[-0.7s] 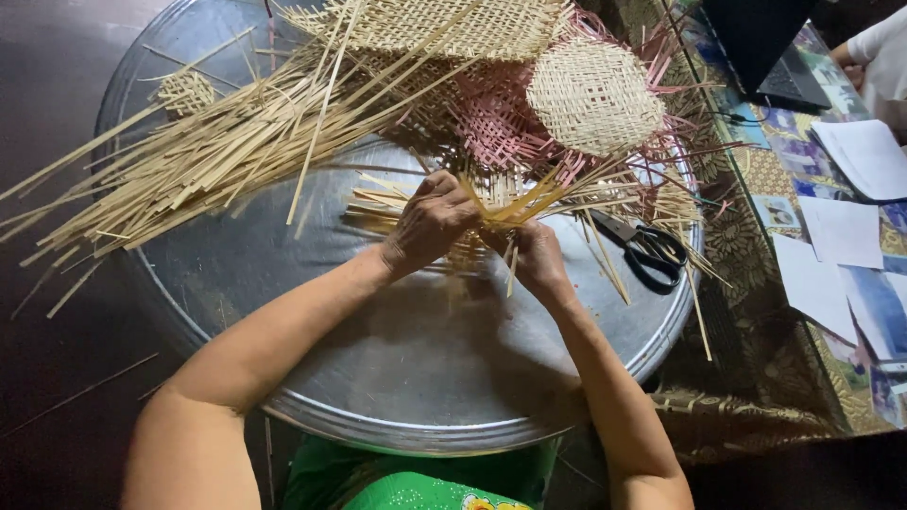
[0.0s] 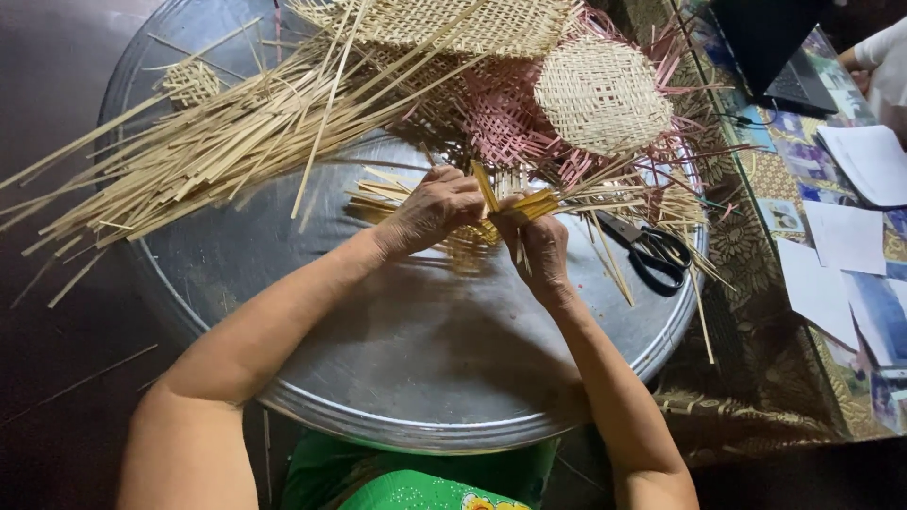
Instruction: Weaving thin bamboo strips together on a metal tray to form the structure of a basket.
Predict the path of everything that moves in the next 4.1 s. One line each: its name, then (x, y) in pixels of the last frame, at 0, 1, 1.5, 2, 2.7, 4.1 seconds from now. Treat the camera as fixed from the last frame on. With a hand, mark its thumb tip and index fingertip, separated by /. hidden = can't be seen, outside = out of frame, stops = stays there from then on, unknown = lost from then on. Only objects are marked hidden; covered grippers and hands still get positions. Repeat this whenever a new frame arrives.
left hand: (491, 220)/(472, 214) (491, 223)/(485, 227) (469, 220)/(463, 221) (484, 216)/(479, 212) (487, 212)/(483, 208) (489, 208)/(484, 205)
right hand: (496, 215)/(499, 218) (487, 218)/(501, 212) (515, 223)/(508, 209) (521, 214)/(505, 203) (518, 211)/(511, 196) (509, 214)/(507, 190)

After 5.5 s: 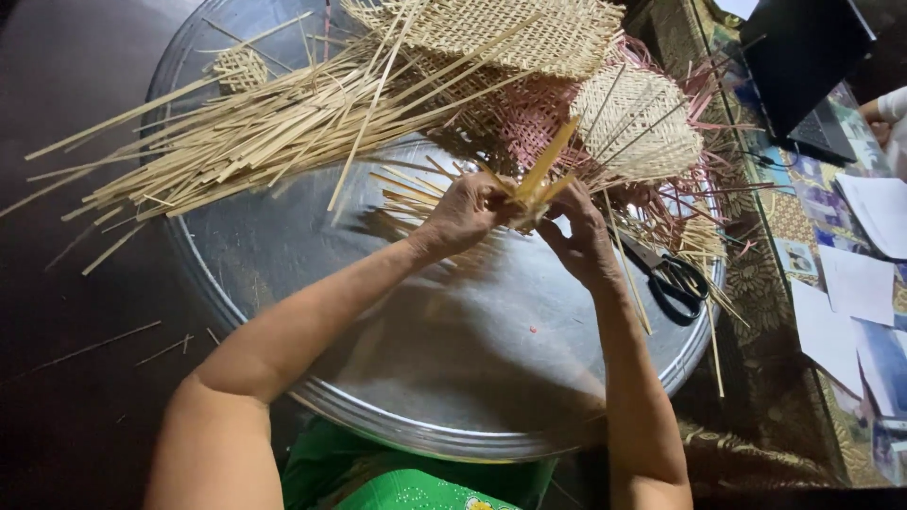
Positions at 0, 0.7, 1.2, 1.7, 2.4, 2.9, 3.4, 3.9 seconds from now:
right hand: (530, 217)/(539, 211) (534, 213)/(535, 204) (534, 203)/(539, 195) (524, 212)/(538, 190) (526, 208)/(537, 198) (550, 197)/(539, 197) (534, 212)/(531, 215) (539, 207)/(542, 205)

